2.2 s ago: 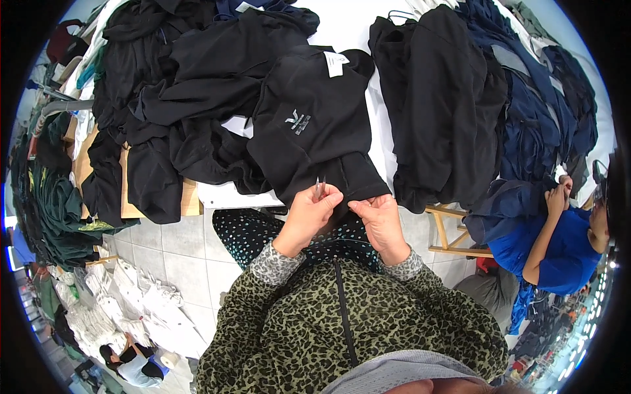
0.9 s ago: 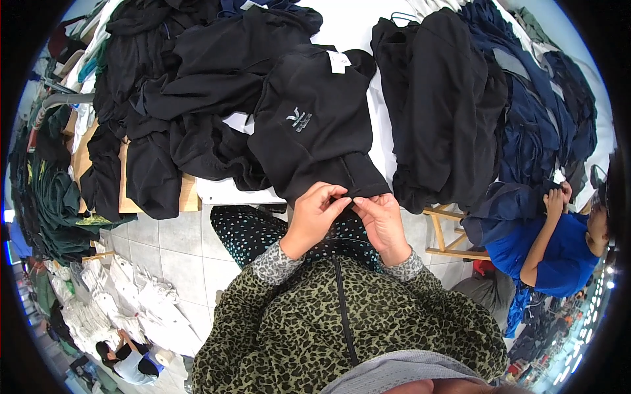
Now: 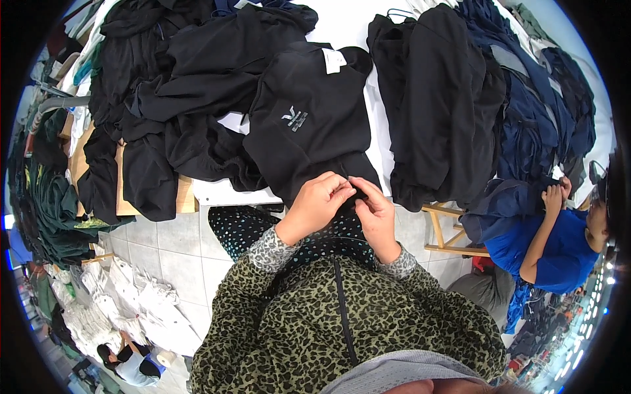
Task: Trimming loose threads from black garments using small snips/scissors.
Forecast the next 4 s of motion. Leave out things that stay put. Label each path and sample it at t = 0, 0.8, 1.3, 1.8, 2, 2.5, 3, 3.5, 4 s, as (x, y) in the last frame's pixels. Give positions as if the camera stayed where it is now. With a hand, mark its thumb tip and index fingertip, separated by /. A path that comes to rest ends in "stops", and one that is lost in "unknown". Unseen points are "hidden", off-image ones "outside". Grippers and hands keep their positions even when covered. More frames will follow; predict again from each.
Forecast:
small red-handled thread snips: hidden (337, 197) (338, 200) (330, 193) (336, 197) (335, 212) (324, 156) (304, 176) (310, 167)
left hand: (350, 189)/(346, 187) (338, 208)/(329, 190) (341, 210)/(333, 192) (347, 198)/(339, 190) (353, 199)/(344, 190) (331, 208)/(337, 196) (335, 166)/(330, 161) (316, 172)/(318, 184) (333, 174)/(325, 174)
right hand: (357, 199)/(356, 181) (357, 186)/(353, 186) (355, 188)/(353, 187) (365, 185)/(373, 166) (366, 188)/(377, 166) (370, 186)/(374, 174) (348, 185)/(340, 187) (346, 178)/(338, 174) (341, 178)/(341, 186)

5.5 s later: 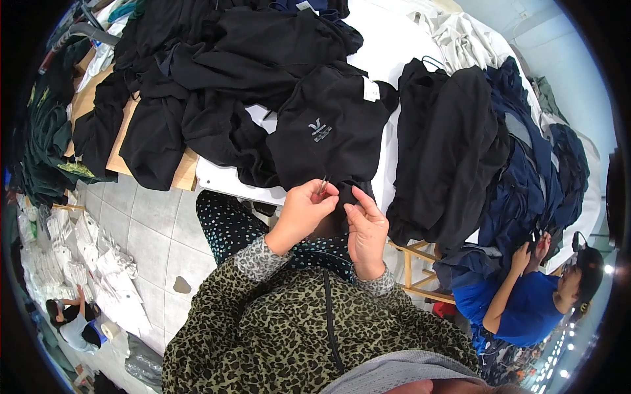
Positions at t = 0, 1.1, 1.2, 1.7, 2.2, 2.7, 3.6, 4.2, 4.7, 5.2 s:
small red-handled thread snips: (321, 189) (324, 188) (322, 188) (325, 190) (309, 195) (318, 206) (315, 192) (324, 205) (317, 194) (325, 202)
left hand: (339, 199)/(334, 195) (338, 199)/(338, 194) (337, 202)/(337, 195) (335, 200)/(338, 194) (324, 201)/(325, 195) (332, 204)/(329, 200) (330, 199)/(332, 199) (336, 203)/(330, 199) (330, 198)/(331, 204) (329, 214)/(322, 192)

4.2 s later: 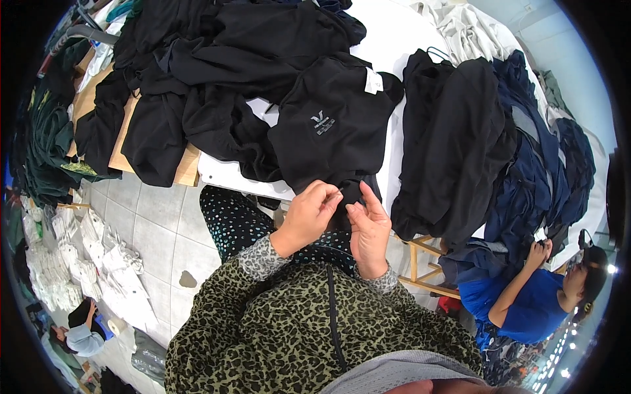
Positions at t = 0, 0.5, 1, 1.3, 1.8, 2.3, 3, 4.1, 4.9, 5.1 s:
small red-handled thread snips: (328, 199) (321, 188) (329, 196) (333, 205) (335, 203) (332, 199) (314, 198) (334, 204) (317, 191) (325, 185)
left hand: (340, 197)/(335, 193) (335, 193)/(335, 198) (333, 209)/(326, 186) (336, 213)/(324, 199) (339, 213)/(327, 198) (336, 209)/(326, 195) (335, 202)/(331, 201) (338, 215)/(330, 194) (337, 199)/(331, 178) (348, 193)/(348, 162)

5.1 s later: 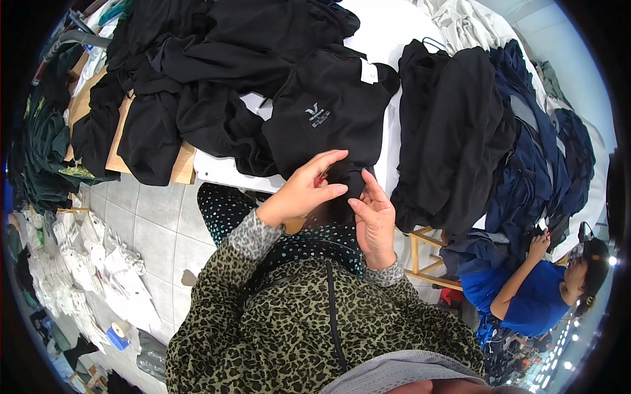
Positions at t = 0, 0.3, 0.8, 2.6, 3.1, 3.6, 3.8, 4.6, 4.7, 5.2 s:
small red-handled thread snips: (320, 178) (325, 159) (330, 171) (325, 187) (325, 190) (323, 190) (321, 188) hidden hidden hidden
left hand: (344, 185)/(344, 154) (344, 174)/(345, 150) (349, 185)/(354, 172) (343, 194)/(338, 198) (341, 198)/(337, 202) (340, 199)/(335, 203) (341, 193)/(339, 195) (355, 186)/(352, 185) (354, 188)/(350, 191) (332, 198)/(335, 185)
right hand: (352, 200)/(363, 169) (350, 205)/(359, 172) (355, 196)/(359, 177) (368, 196)/(374, 177) (369, 195)/(383, 171) (366, 199)/(385, 172) (364, 199)/(381, 173) (368, 198)/(384, 171) (369, 197)/(386, 171) (363, 197)/(380, 174)

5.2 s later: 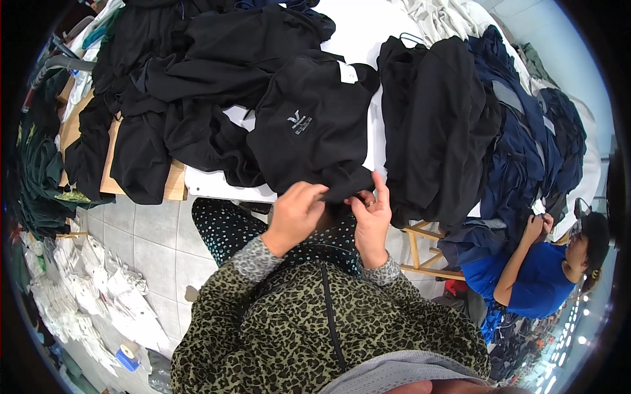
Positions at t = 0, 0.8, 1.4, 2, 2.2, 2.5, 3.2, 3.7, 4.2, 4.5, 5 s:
small red-handled thread snips: hidden (312, 132) (305, 172) (298, 166) (304, 164) (301, 189) (305, 186) (311, 191) (311, 190) (309, 190) (306, 189)
left hand: (321, 203)/(323, 189) (316, 138)/(311, 131) (328, 186)/(322, 158) (316, 172)/(315, 176) (323, 168)/(321, 168) (327, 186)/(322, 184) (330, 192)/(322, 193) (334, 198)/(325, 199) (333, 196)/(326, 198) (333, 197)/(325, 199) (329, 194)/(323, 195)
right hand: (352, 198)/(367, 174) (351, 175)/(345, 180) (357, 176)/(343, 176) (350, 182)/(350, 165) (346, 184)/(340, 171) (348, 183)/(345, 168) (352, 183)/(351, 166) (347, 182)/(352, 164) (348, 186)/(353, 167) stops

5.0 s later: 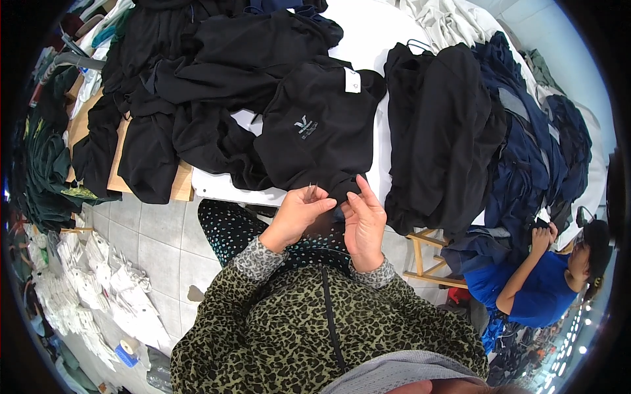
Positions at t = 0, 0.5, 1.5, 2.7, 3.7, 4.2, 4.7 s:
small red-handled thread snips: (311, 193) (304, 194) (317, 177) (276, 173) (264, 182) (252, 177) (250, 185)
left hand: (334, 199)/(327, 200) (331, 199)/(328, 194) (337, 179)/(333, 186) (293, 172)/(295, 176) (269, 156)/(266, 169) (259, 156)/(257, 167) (268, 175)/(260, 172)
right hand: (351, 194)/(357, 175) (346, 197)/(355, 175) (345, 198)/(353, 175) (385, 189)/(391, 166) (362, 182)/(368, 169) (357, 186)/(349, 189) (374, 203)/(373, 203)

